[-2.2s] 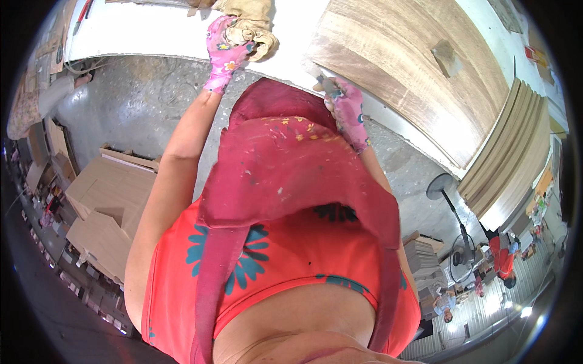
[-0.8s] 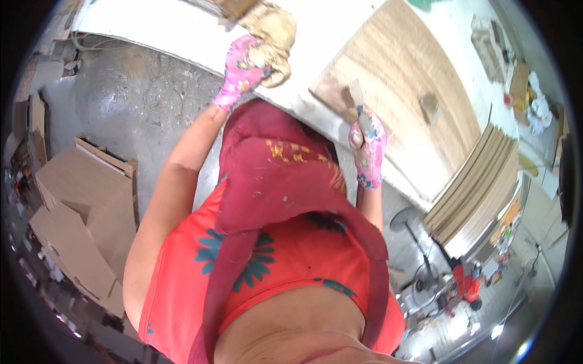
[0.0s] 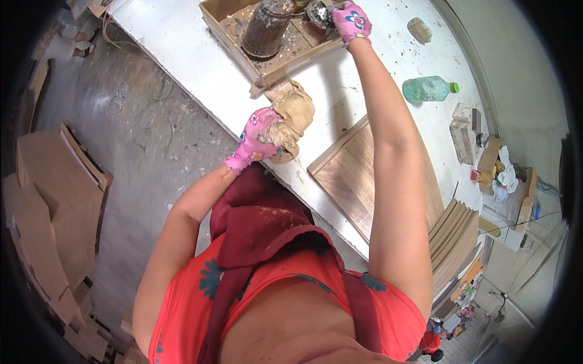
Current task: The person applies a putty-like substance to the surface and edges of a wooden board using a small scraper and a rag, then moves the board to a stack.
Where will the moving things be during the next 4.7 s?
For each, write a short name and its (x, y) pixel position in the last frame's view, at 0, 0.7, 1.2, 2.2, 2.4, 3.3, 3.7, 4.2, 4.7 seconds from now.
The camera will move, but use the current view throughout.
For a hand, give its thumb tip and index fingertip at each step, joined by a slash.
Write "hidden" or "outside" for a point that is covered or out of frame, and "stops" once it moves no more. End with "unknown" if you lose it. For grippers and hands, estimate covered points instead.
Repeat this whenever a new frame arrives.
beige cloth rag: (289, 116) (290, 105) (327, 178) (350, 159) (345, 170) (325, 118) (396, 194) (348, 186) (354, 177)
left hand: (280, 145)/(280, 120) (283, 115)/(286, 92) (292, 170)/(318, 175) (326, 154)/(348, 168) (308, 160)/(322, 178) (328, 118)/(344, 112) (379, 220)/(399, 203) (350, 132)/(357, 118) (359, 140)/(361, 116)
right hand: (330, 6)/(338, 11) (403, 201)/(414, 196) (400, 196)/(410, 194) (401, 196)/(410, 195) (401, 196)/(410, 195) (406, 203)/(415, 201) (396, 217)/(396, 200) (338, 192)/(344, 175) (317, 195)/(322, 173)

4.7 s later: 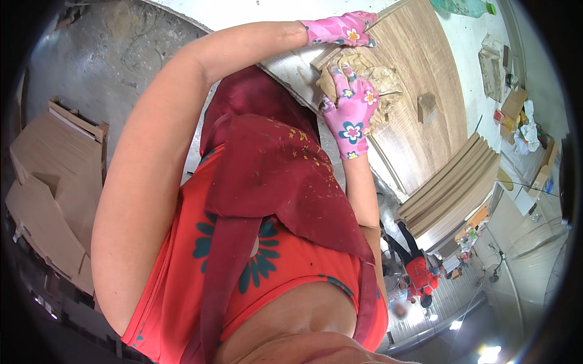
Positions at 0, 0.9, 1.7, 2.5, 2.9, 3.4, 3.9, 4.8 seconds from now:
beige cloth rag: (372, 77) (369, 77) (371, 84) (369, 96) (390, 161) (383, 181) (352, 68) (373, 24)
small rectangular scraper pad: (426, 107) (426, 107) (426, 107) (426, 107) (426, 107) (426, 107) (426, 107) (428, 128)
left hand: (376, 40)/(378, 14) (377, 42)/(379, 17) (370, 42)/(382, 17) (362, 38)/(372, 14) (362, 36)/(370, 14) (373, 52)/(397, 22) (352, 46)/(357, 38) (381, 26)/(388, 19)
right hand: (325, 98)/(331, 70) (326, 102)/(325, 75) (322, 99)/(324, 72) (321, 96)/(324, 83) (373, 155)/(384, 148) (405, 190)/(405, 178) (399, 145)/(408, 132) (419, 126)/(421, 120)

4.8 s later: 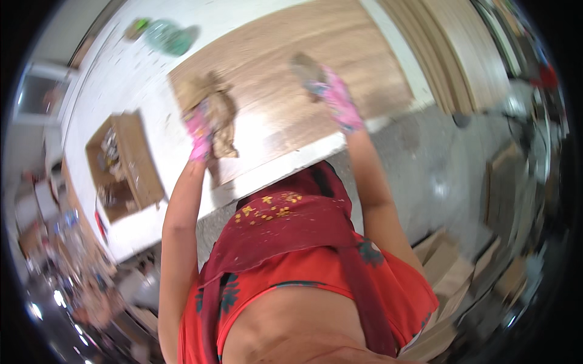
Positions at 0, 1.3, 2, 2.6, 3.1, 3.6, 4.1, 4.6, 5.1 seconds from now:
beige cloth rag: (211, 107) (265, 97) (261, 92) (262, 96) (259, 87) (260, 92) (258, 90) (252, 92) (242, 95)
small rectangular scraper pad: (307, 69) (174, 72) (192, 53) (198, 54) (223, 53) (187, 62) (214, 44) (298, 25) (377, 26)
left hand: (212, 101)/(207, 92) (258, 107)/(262, 82) (258, 106)/(261, 78) (258, 103)/(259, 83) (258, 102)/(261, 76) (258, 103)/(261, 77) (256, 106)/(257, 79) (250, 104)/(248, 81) (243, 102)/(239, 82)
right hand: (307, 80)/(309, 68) (185, 72)/(175, 71) (209, 56)/(189, 43) (222, 35)/(198, 55) (226, 41)/(230, 31) (197, 65)/(191, 50) (220, 51)/(225, 41) outside (381, 35)/(376, 21)

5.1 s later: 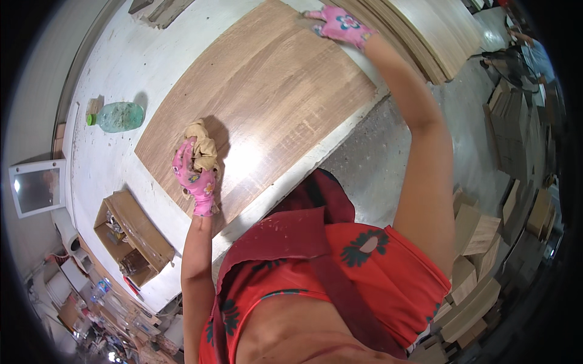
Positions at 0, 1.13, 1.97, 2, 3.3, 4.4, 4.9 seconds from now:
beige cloth rag: (202, 150) (201, 143) (315, 137) (324, 131) (304, 132) (159, 202) (117, 237)
small rectangular scraper pad: (308, 22) (283, 165) (368, 158) (373, 154) (314, 39) (313, 45) outside
wood-grain board: (255, 111) (255, 111) (255, 111) (255, 111) (240, 123) (246, 128) (195, 80)
left hand: (206, 156)/(194, 140) (203, 151)/(193, 134) (303, 154)/(329, 122) (311, 145)/(337, 113) (300, 158)/(303, 150) (160, 214)/(154, 207) (116, 228)/(108, 220)
right hand: (317, 29)/(308, 14) (282, 186)/(276, 164) (372, 164)/(374, 147) (376, 160)/(377, 143) (321, 45)/(315, 25) (315, 52)/(323, 37) outside

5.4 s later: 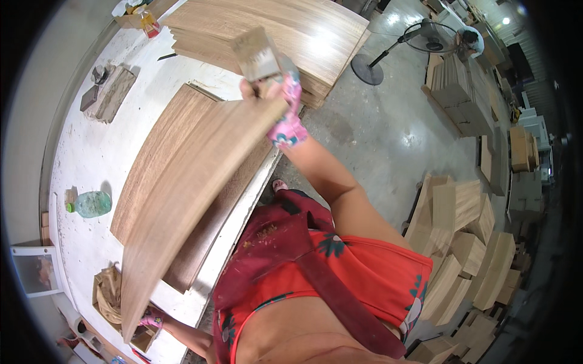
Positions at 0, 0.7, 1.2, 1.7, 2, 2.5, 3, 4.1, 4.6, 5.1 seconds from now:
beige cloth rag: (109, 291) (142, 316) (190, 214) (190, 219) (152, 211) (174, 179) (152, 201) (222, 170) (218, 167) (221, 164)
small rectangular scraper pad: (256, 55) (277, 102) (261, 104) (156, 240) (188, 293) (111, 222) (158, 260) (130, 188) (151, 151) (208, 78)
left hand: (129, 279)/(125, 273) (152, 314)/(141, 313) (190, 221)/(172, 218) (186, 219)/(179, 207) (197, 250)/(192, 235) (189, 171)/(175, 165) (191, 234)/(188, 219) (222, 167)/(220, 157) (220, 174)/(217, 160) (220, 179)/(219, 169)
right hand: (288, 66)/(259, 61) (281, 103)/(280, 90) (263, 108)/(263, 94) (169, 242)/(147, 228) (192, 287)/(177, 290) (118, 230)/(111, 215) (162, 255)/(150, 250) (135, 191)/(134, 176) (159, 155)/(161, 146) (205, 83)/(208, 72)

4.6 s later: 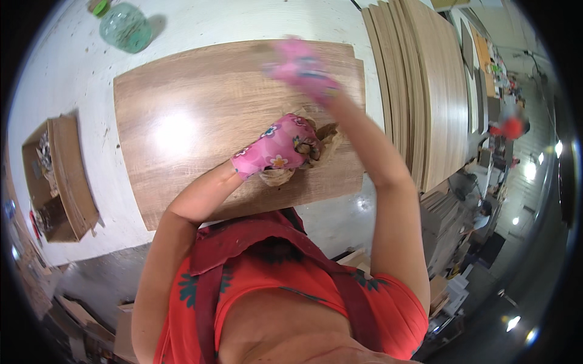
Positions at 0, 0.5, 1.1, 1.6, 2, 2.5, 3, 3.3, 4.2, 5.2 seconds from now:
beige cloth rag: (312, 150) (314, 149) (302, 158) (302, 157) (318, 146) (283, 171) (315, 148) (276, 98) (265, 92) (264, 90)
small rectangular scraper pad: (262, 55) (368, 67) (184, 63) (203, 57) (363, 59) (118, 81) (345, 58) (360, 60) (354, 148) (347, 224)
wood-grain board: (241, 126) (241, 126) (241, 126) (241, 126) (241, 126) (241, 126) (241, 126) (241, 126) (255, 127) (251, 125)
left hand: (306, 157)/(318, 146) (298, 158)/(308, 152) (309, 158)/(318, 146) (298, 159)/(313, 150) (306, 158)/(315, 153) (304, 158)/(316, 150) (298, 159)/(310, 155) (266, 101)/(269, 86) (251, 96)/(257, 81) (260, 81)/(268, 71)
right hand: (270, 71)/(275, 62) (365, 69)/(371, 61) (185, 75)/(194, 60) (212, 73)/(218, 65) (362, 67)/(367, 50) (125, 91)/(138, 78) (340, 68)/(349, 49) (359, 69)/(369, 59) (351, 160)/(368, 139) (343, 230)/(354, 216)

